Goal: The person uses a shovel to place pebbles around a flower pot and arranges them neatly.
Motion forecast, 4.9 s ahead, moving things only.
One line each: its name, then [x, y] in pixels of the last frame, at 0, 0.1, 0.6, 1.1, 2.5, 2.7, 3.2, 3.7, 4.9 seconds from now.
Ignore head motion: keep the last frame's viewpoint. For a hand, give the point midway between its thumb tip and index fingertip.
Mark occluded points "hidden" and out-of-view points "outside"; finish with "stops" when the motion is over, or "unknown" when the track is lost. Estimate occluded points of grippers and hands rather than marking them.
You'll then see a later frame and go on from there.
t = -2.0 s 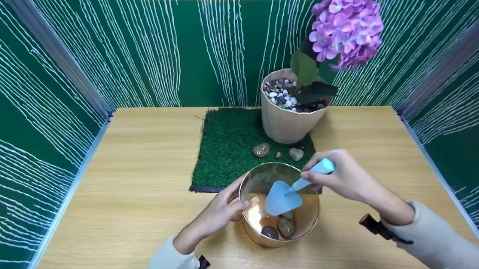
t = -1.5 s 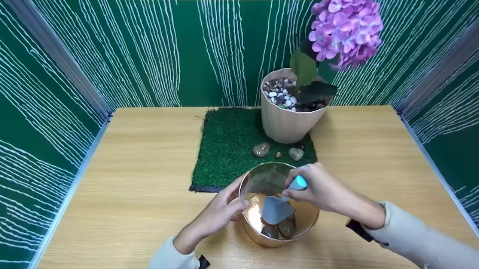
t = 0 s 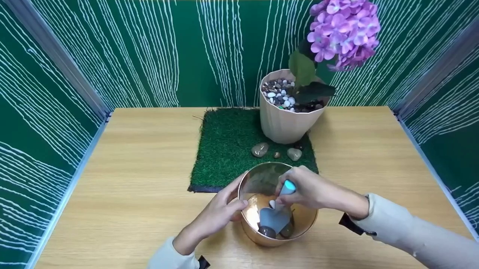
light blue plastic shovel: [278, 210] [279, 210] [278, 211] [281, 211] [297, 182] [304, 166] [305, 140] [286, 140] [281, 148]
dark brown round pebble: [267, 232] [268, 232] [270, 233] [266, 231] [270, 198] [275, 179] [277, 144] [263, 139] [260, 140]
right hand: [285, 198] [286, 198] [287, 197] [296, 192] [326, 159] [335, 145] [336, 126] [314, 130] [306, 139]

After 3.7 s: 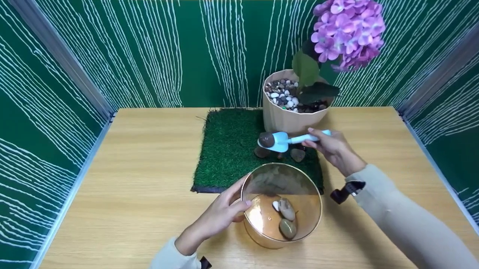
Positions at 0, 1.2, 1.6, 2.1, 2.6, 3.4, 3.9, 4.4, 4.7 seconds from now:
light blue plastic shovel: [290, 140] [284, 148] [284, 148] [287, 146] [318, 146] [299, 192] [291, 205] stops
right hand: [317, 130] [309, 139] [310, 141] [316, 138] [357, 134] [315, 185] [302, 206] [298, 204] [298, 202]

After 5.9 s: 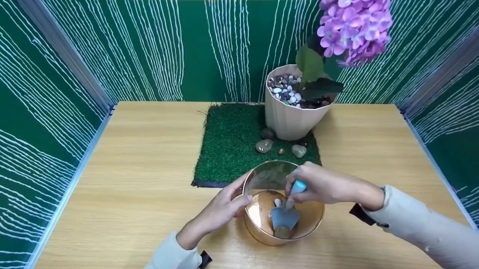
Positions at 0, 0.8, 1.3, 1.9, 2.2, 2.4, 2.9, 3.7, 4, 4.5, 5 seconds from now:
light blue plastic shovel: [289, 208] [289, 212] [289, 205] [293, 197] [300, 177] [308, 160] [309, 136] [284, 141] [281, 144] [280, 143] [302, 144]
olive-brown glossy pebble: [282, 232] [278, 234] [272, 231] [271, 219] [274, 194] [278, 173] [280, 140] [260, 139] [257, 140] stops
right hand: [297, 197] [300, 194] [308, 182] [316, 172] [328, 153] [336, 140] [339, 121] [309, 131] [307, 134] [307, 134] [334, 131]

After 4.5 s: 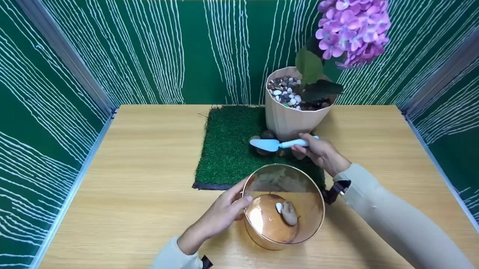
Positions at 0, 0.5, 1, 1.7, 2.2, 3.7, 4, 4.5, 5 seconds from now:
light blue plastic shovel: [281, 145] [302, 146] [306, 172] [295, 192] [292, 196] [284, 202] [283, 203] [292, 210] [288, 216]
large flat beige pebble: [289, 213] [289, 213] [289, 213] [289, 213] [289, 213] [290, 217] [289, 219] [286, 235] [283, 240]
right hand: [307, 136] [334, 133] [336, 154] [307, 195] [305, 201] [302, 212] [298, 212] [300, 207] [296, 204]

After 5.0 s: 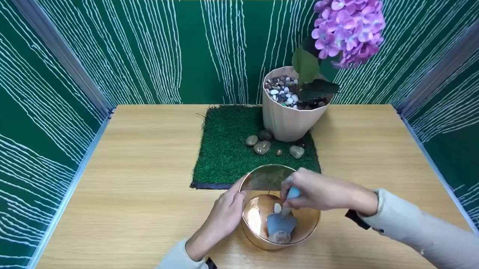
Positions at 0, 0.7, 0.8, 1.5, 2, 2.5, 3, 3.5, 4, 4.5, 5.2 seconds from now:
light blue plastic shovel: [285, 214] [285, 214] [283, 217] [285, 215] [289, 210] [292, 206] [295, 191] [302, 167] [301, 138] [289, 136] [274, 136]
large flat beige pebble: [280, 238] [279, 238] [279, 239] [276, 239] [275, 236] [274, 233] [275, 213] [276, 184] [272, 142] [263, 136] [253, 132]
right hand: [293, 202] [294, 202] [292, 205] [299, 198] [308, 188] [314, 181] [321, 168] [329, 147] [330, 123] [316, 125] [300, 130]

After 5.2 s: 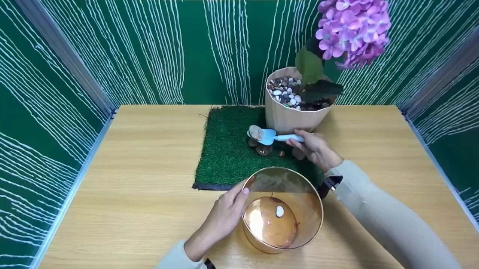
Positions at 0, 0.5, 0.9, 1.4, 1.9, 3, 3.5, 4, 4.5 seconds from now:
light blue plastic shovel: [277, 137] [275, 138] [274, 137] [273, 137] [273, 138] [309, 157] [300, 181] [288, 192] [284, 192]
right hand: [303, 131] [302, 131] [300, 132] [300, 132] [299, 133] [340, 137] [326, 166] [303, 182] [294, 189]

